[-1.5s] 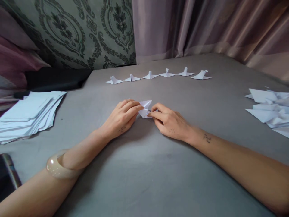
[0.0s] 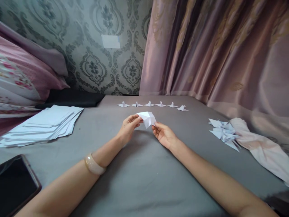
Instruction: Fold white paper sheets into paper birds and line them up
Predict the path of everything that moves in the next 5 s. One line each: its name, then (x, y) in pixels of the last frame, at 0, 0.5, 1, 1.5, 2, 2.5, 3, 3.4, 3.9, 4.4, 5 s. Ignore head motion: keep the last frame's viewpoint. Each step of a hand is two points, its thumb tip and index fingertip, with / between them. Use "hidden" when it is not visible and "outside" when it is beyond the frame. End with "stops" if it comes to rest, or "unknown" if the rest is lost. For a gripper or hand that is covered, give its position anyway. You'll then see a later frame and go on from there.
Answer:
partly folded white paper bird: (147, 119) (149, 119) (146, 122) (148, 125) (150, 125) (152, 126) (151, 125) (150, 130) stops
left hand: (143, 117)/(140, 117) (146, 120)/(146, 120) (145, 119)/(147, 121) (148, 121)/(148, 120) (148, 126)/(147, 122) (150, 127)/(148, 125) (148, 126)/(148, 127) (151, 128)/(147, 129) (152, 127)/(148, 129) (153, 130)/(150, 125) (152, 129)/(150, 126)
right hand: (154, 124)/(157, 123) (153, 126)/(155, 125) (151, 128)/(153, 127) (152, 127)/(153, 123) (153, 127)/(153, 126) (154, 126)/(154, 124) (155, 126)/(154, 125) (153, 127)/(151, 127) (152, 128)/(150, 128) (152, 127)/(153, 127) (152, 129)/(153, 126)

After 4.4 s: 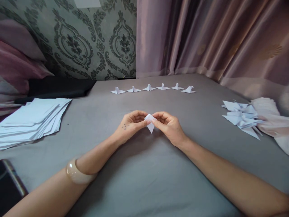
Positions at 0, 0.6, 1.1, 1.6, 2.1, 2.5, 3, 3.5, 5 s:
left hand: (152, 122)/(149, 116) (151, 121)/(149, 117) (152, 123)/(150, 119) (153, 122)/(151, 122) (150, 120)/(146, 117) (152, 120)/(150, 122) (154, 126)/(152, 128) (151, 121)/(148, 123) (142, 122)/(144, 121)

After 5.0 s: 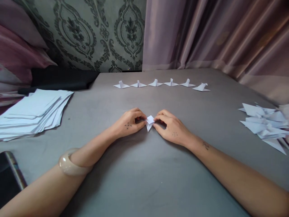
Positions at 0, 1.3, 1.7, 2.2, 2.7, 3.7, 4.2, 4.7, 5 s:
right hand: (156, 125)/(153, 123) (159, 118)/(158, 117) (160, 120)/(156, 121) (154, 121)/(155, 120) (155, 121)/(153, 122) (156, 119)/(156, 123) (155, 119)/(157, 124) (154, 119)/(156, 124) (154, 119)/(157, 118)

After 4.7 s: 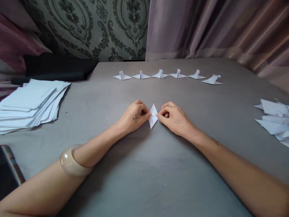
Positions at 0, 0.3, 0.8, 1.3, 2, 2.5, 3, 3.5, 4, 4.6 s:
left hand: (150, 114)/(149, 116) (149, 113)/(151, 111) (147, 117)/(156, 119) (143, 117)/(150, 120) (142, 116)/(151, 119) (140, 114)/(149, 117) (149, 114)/(149, 115) (150, 115)/(150, 117) (155, 112)/(150, 106) (156, 112)/(162, 105)
right hand: (158, 115)/(160, 120) (158, 114)/(162, 114) (166, 117)/(158, 115) (164, 122)/(152, 120) (163, 120)/(152, 118) (168, 120)/(159, 120) (164, 115)/(160, 118) (159, 117)/(159, 118) (157, 113)/(160, 108) (162, 115)/(158, 108)

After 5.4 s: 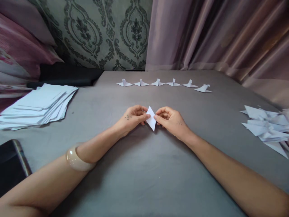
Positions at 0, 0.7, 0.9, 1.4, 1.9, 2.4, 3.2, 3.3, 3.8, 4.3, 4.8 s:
partly folded white paper bird: (151, 119) (152, 121) (152, 121) (152, 120) (152, 120) (152, 121) (152, 121) (151, 121) (152, 120) (157, 110) (157, 112)
left hand: (153, 115)/(150, 112) (146, 123)/(150, 121) (148, 121)/(149, 121) (148, 119)/(147, 121) (148, 119)/(146, 121) (147, 119)/(151, 121) (142, 121)/(146, 126) (142, 120)/(147, 125) (150, 120)/(147, 120) (152, 116)/(151, 115) (153, 116)/(150, 113)
right hand: (153, 116)/(157, 115) (160, 124)/(155, 122) (156, 123)/(155, 123) (156, 118)/(156, 122) (156, 118)/(156, 122) (156, 119)/(159, 122) (163, 124)/(158, 126) (164, 124)/(158, 126) (163, 122)/(156, 123) (165, 117)/(163, 112) (160, 114)/(158, 115)

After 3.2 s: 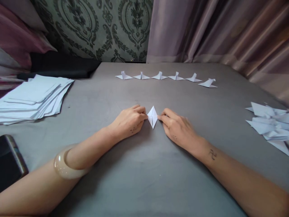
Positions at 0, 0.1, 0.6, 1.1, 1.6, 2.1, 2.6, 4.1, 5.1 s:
partly folded white paper bird: (153, 117) (152, 117) (153, 116) (159, 106) (159, 108) (158, 113) (156, 112) (151, 108) (150, 110)
left hand: (142, 117)/(147, 122) (142, 116)/(148, 121) (151, 116)/(147, 116) (154, 113)/(152, 112) (155, 112)/(152, 109) (156, 114)/(154, 111) (158, 114)/(151, 114) (154, 107)/(152, 107) (157, 111)/(153, 111)
right hand: (164, 120)/(159, 122) (165, 120)/(159, 122) (165, 119)/(157, 119) (167, 113)/(166, 108) (162, 110)/(160, 111) (163, 114)/(157, 115) (158, 116)/(154, 112) (158, 110)/(159, 111) (153, 112)/(155, 109)

